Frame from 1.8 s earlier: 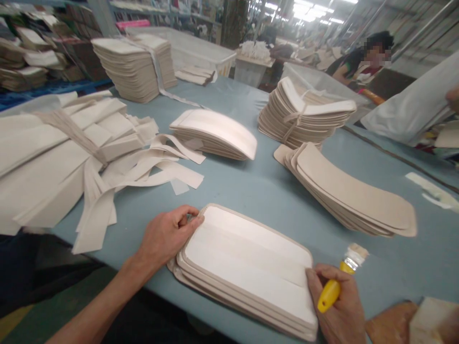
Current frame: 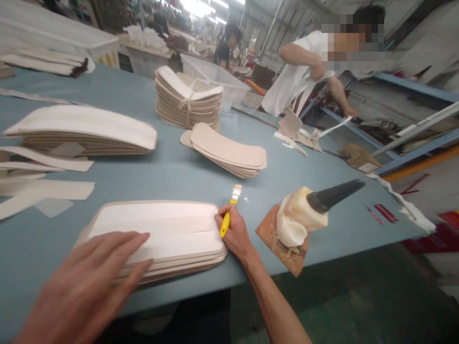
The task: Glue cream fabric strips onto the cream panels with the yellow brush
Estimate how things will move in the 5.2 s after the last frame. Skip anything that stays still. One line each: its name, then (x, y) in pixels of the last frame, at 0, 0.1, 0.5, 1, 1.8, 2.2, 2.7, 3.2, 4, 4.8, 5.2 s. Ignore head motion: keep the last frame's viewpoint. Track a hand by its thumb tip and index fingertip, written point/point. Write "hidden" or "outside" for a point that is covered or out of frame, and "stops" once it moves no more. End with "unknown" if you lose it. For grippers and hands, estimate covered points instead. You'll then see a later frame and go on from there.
yellow-handled glue brush: (230, 212) (229, 211) (229, 211) (229, 212) (229, 209) (229, 208) (231, 212) (228, 213) (225, 212) (227, 211) (192, 232)
left hand: (145, 266)/(157, 238) (172, 265)/(180, 240) (211, 253)/(211, 233) (182, 252)/(184, 245) (202, 253)/(202, 236) (217, 248)/(212, 234) (197, 261)/(192, 236) (153, 266)/(148, 242) (95, 278)/(100, 248) (84, 276)/(86, 250) (84, 277)/(86, 251)
right hand: (218, 217)/(220, 216) (218, 217)/(220, 216) (218, 216)/(220, 216) (217, 217)/(220, 217) (215, 215)/(221, 215) (216, 215)/(221, 214) (214, 216)/(220, 217) (212, 218)/(222, 219) (215, 219)/(218, 217) (214, 215)/(218, 215) (176, 240)/(175, 236)

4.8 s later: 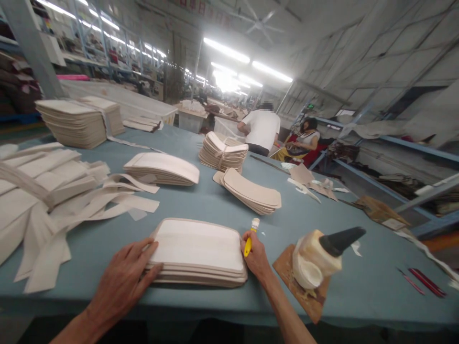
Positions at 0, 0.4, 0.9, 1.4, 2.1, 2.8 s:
yellow-handled glue brush: (251, 238) (228, 246) (178, 247) (238, 257) (250, 256) (254, 260)
left hand: (156, 263)/(158, 245) (155, 264)/(158, 245) (155, 266)/(157, 246) (155, 266)/(156, 245) (151, 263)/(153, 246) (166, 274)/(159, 261)
right hand: (241, 239)/(243, 241) (216, 250)/(216, 247) (172, 255)/(170, 248) (230, 260)/(227, 255) (238, 257)/(239, 254) (242, 256)/(243, 255)

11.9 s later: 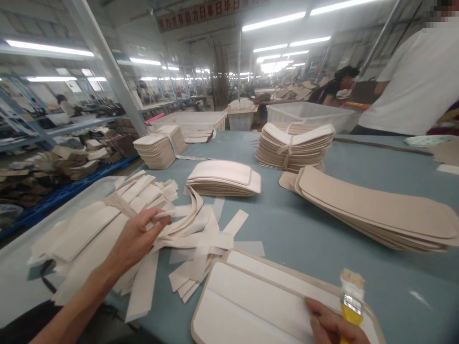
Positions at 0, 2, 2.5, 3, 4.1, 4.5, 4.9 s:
yellow-handled glue brush: hidden outside outside outside (293, 323) (296, 326) (290, 325)
cream fabric strip: hidden hidden (228, 317) outside outside outside outside

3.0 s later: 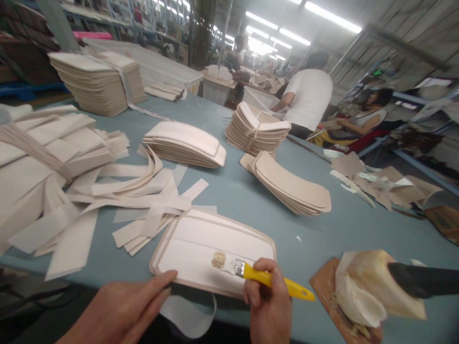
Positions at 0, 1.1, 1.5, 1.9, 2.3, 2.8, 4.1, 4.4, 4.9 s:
yellow-handled glue brush: (260, 276) (232, 257) (233, 259) (228, 260) (212, 251) (209, 255) (204, 252) (213, 254) (224, 263)
cream fabric strip: (183, 313) (191, 310) (193, 303) (191, 304) (193, 306) (192, 308) stops
left hand: (166, 304)/(182, 279) (166, 280)/(173, 259) (166, 281)/(173, 262) (166, 278)/(173, 260) (166, 279)/(173, 260) (167, 278)/(174, 260) stops
right hand: (274, 267)/(255, 272) (248, 248)/(231, 252) (247, 254)/(227, 252) (228, 263)/(226, 263) (227, 263)/(213, 265) (221, 260)/(217, 256) (209, 257)/(206, 254) (222, 256)/(216, 254) (234, 266)/(227, 264)

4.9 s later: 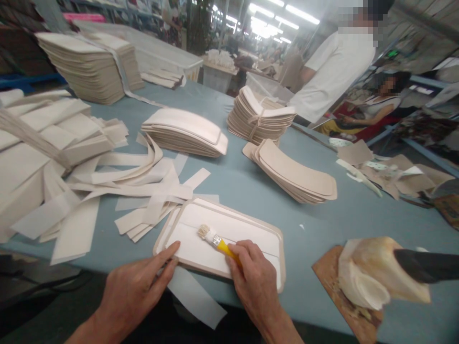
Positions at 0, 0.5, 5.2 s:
yellow-handled glue brush: (225, 248) (234, 242) (289, 277)
right hand: (236, 251)/(229, 249) (246, 246)/(236, 241) (293, 281)/(286, 276)

